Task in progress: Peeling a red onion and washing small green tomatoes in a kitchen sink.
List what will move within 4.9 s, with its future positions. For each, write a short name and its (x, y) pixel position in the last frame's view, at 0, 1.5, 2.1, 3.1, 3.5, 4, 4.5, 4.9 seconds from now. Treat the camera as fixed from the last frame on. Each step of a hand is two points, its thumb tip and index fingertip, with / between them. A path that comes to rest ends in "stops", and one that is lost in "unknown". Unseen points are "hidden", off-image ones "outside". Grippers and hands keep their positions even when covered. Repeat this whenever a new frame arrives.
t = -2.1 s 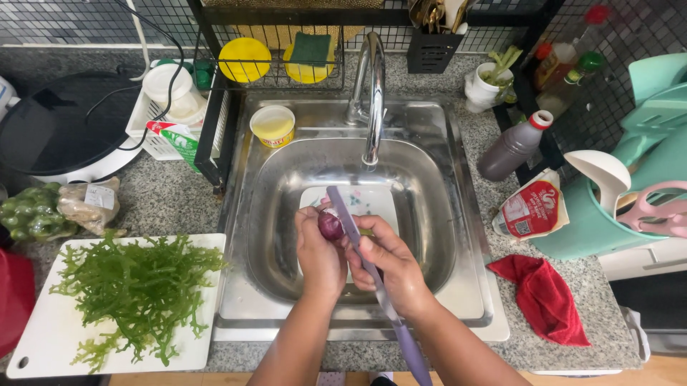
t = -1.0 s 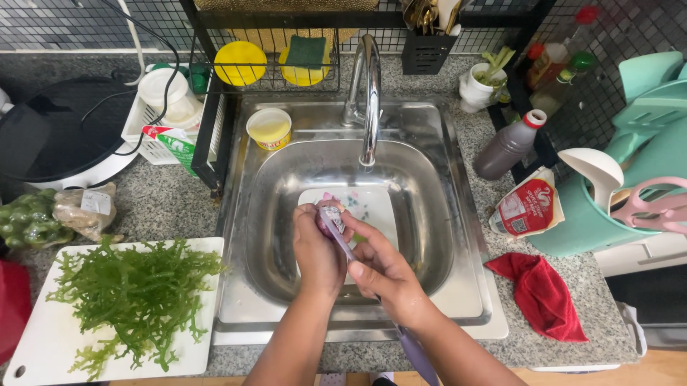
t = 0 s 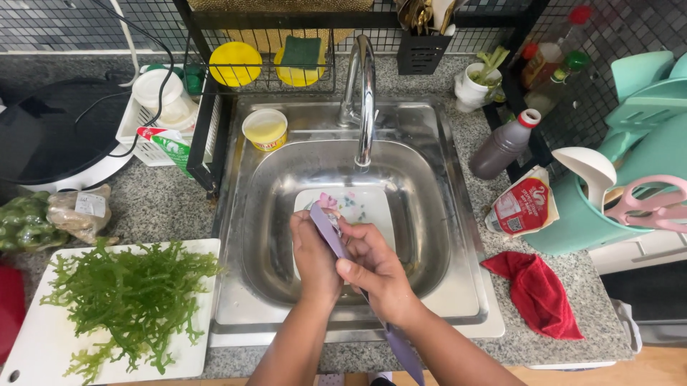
red onion: (331, 225) (339, 238) (331, 231) (314, 242) (328, 222) (330, 223) (339, 224) (337, 228)
purple kitchen knife: (365, 293) (379, 290) (374, 291) (388, 284) (357, 304) (357, 294) (368, 287) (368, 292)
left hand: (303, 218)/(323, 217) (319, 210)/(324, 220) (312, 217)/(323, 218) (305, 218)/(313, 222) (308, 216)/(330, 211) (310, 224)/(329, 214) (308, 217)/(332, 209) (316, 214)/(331, 215)
right hand: (341, 263)/(339, 229) (358, 240)/(350, 237) (351, 244)/(345, 239) (386, 225)/(374, 230) (321, 281)/(325, 249) (314, 294)/(329, 232) (333, 269)/(351, 225) (331, 275)/(345, 228)

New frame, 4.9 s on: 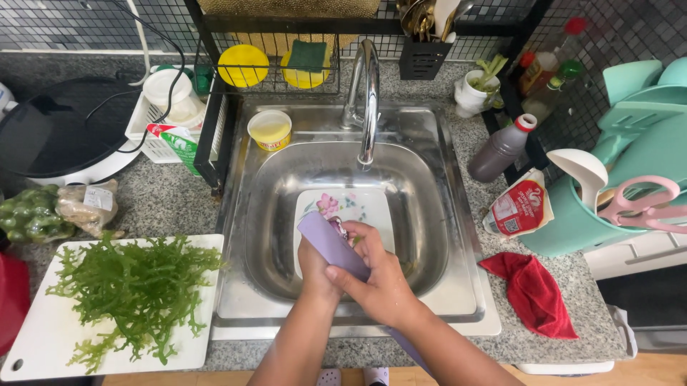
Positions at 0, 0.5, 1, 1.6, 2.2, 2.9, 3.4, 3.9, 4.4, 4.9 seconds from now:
red onion: (338, 227) (334, 223) (332, 222) (324, 234) (331, 222) (336, 230) (337, 227) (346, 226) (332, 236) (343, 225)
purple kitchen knife: (367, 289) (369, 291) (369, 291) (391, 286) (364, 290) (364, 284) (367, 280) (370, 291) (390, 285) (367, 293)
left hand: (317, 213)/(332, 214) (307, 217)/(327, 212) (306, 217)/(324, 213) (310, 217)/(328, 208) (315, 220)/(328, 209) (320, 222)/(330, 221) (325, 222)/(339, 221) (324, 217)/(343, 221) (323, 218)/(338, 217) (322, 214)/(327, 201)
right hand: (331, 272)/(346, 227) (334, 268)/(340, 234) (338, 266)/(338, 234) (371, 238)/(369, 216) (329, 287)/(337, 238) (331, 284)/(342, 229) (338, 278)/(343, 234) (342, 270)/(344, 233) (372, 242)/(370, 215) (336, 290)/(337, 243)

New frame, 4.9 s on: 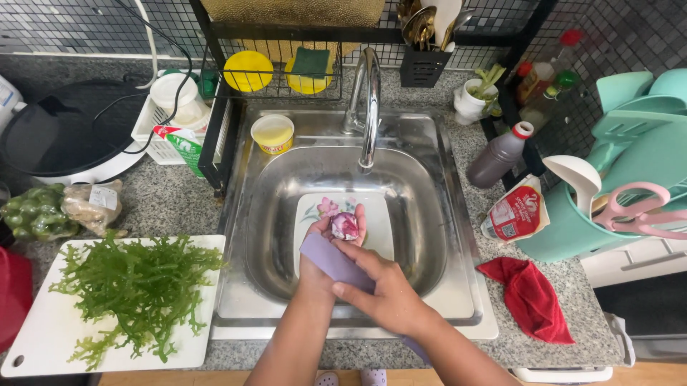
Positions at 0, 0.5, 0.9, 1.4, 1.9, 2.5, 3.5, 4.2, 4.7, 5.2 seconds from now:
purple kitchen knife: (367, 292) (374, 284) (376, 294) (379, 291) (382, 279) (384, 284) (400, 291) (408, 283) (374, 293) (386, 273)
left hand: (324, 215)/(329, 202) (328, 219)/(354, 211) (328, 220)/(344, 215) (333, 216)/(347, 216) (342, 222)/(359, 213) (337, 226)/(350, 210) (337, 221)/(362, 216) (330, 218)/(354, 218) (329, 222)/(357, 218) (331, 224)/(352, 220)
right hand: (337, 288)/(338, 242) (344, 288)/(355, 222) (343, 303)/(332, 248) (346, 298)/(337, 251) (354, 273)/(370, 223) (351, 262)/(366, 228) (372, 250)/(365, 232) (382, 245)/(381, 218) (345, 289)/(357, 230) (358, 267)/(367, 219)

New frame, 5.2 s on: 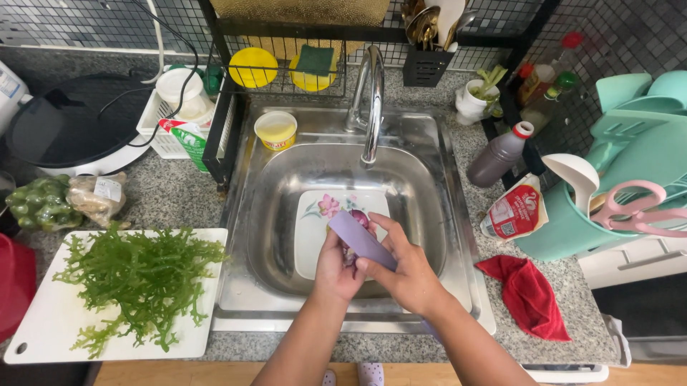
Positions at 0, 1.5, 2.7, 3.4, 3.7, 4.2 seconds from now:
red onion: (357, 221) (351, 227) (348, 225) (367, 221) stops
purple kitchen knife: (389, 270) (414, 281) (377, 302) (394, 290) (400, 269) (394, 269)
left hand: (334, 221)/(355, 218) (330, 215)/(356, 214) (327, 215)/(357, 210) (353, 222)/(366, 205) (353, 222)/(367, 211) (353, 224)/(366, 213)
right hand: (361, 264)/(371, 216) (401, 224)/(391, 214) (350, 286)/(342, 244) (368, 270)/(377, 237) (371, 263)/(387, 218) (366, 264)/(379, 220)

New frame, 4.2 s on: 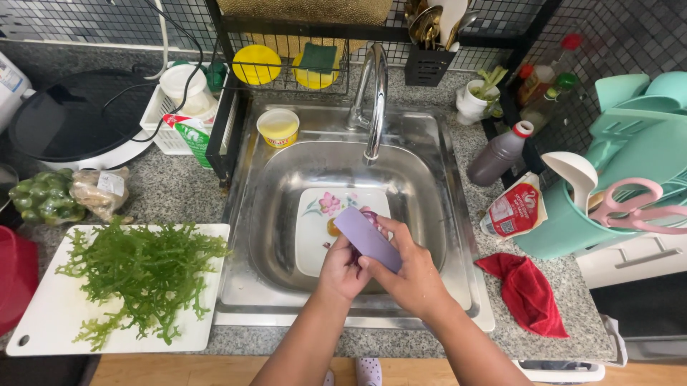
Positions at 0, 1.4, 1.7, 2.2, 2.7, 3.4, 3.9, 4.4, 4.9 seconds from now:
purple kitchen knife: (394, 268) (385, 299) (390, 285) (388, 283) (410, 296) (370, 289) (369, 292) (379, 275) (382, 273)
left hand: (352, 223)/(365, 213) (340, 220)/(358, 215) (350, 228)/(364, 216) (346, 222)/(368, 213) (342, 221)/(361, 214) (340, 217)/(363, 213) (340, 217)/(360, 202) (347, 225)/(362, 206) (347, 227)/(357, 208)
right hand: (365, 263)/(379, 220) (359, 274)/(359, 240) (359, 261)/(379, 221) (356, 260)/(374, 220) (383, 237)/(377, 221) (340, 283)/(349, 231) (337, 294)/(349, 230) (350, 269)/(373, 218) (351, 265)/(371, 218)

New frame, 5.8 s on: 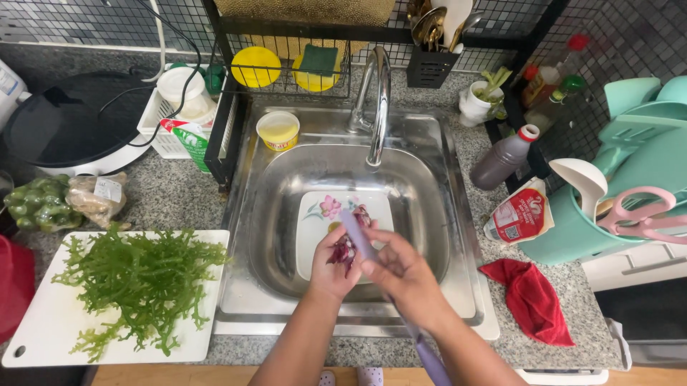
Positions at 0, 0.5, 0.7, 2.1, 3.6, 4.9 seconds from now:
purple kitchen knife: (392, 295) (380, 305) (377, 305) (395, 298) (379, 308) (399, 295)
left hand: (341, 227)/(359, 218) (338, 221)/(356, 208) (344, 217)/(370, 215) (357, 219)/(366, 236) (337, 214)/(362, 221) (341, 216)/(359, 227)
right hand: (365, 267)/(365, 235) (349, 285)/(354, 245) (347, 288)/(350, 268) (368, 277)/(366, 233) (356, 279)/(351, 260) (376, 261)/(375, 229)

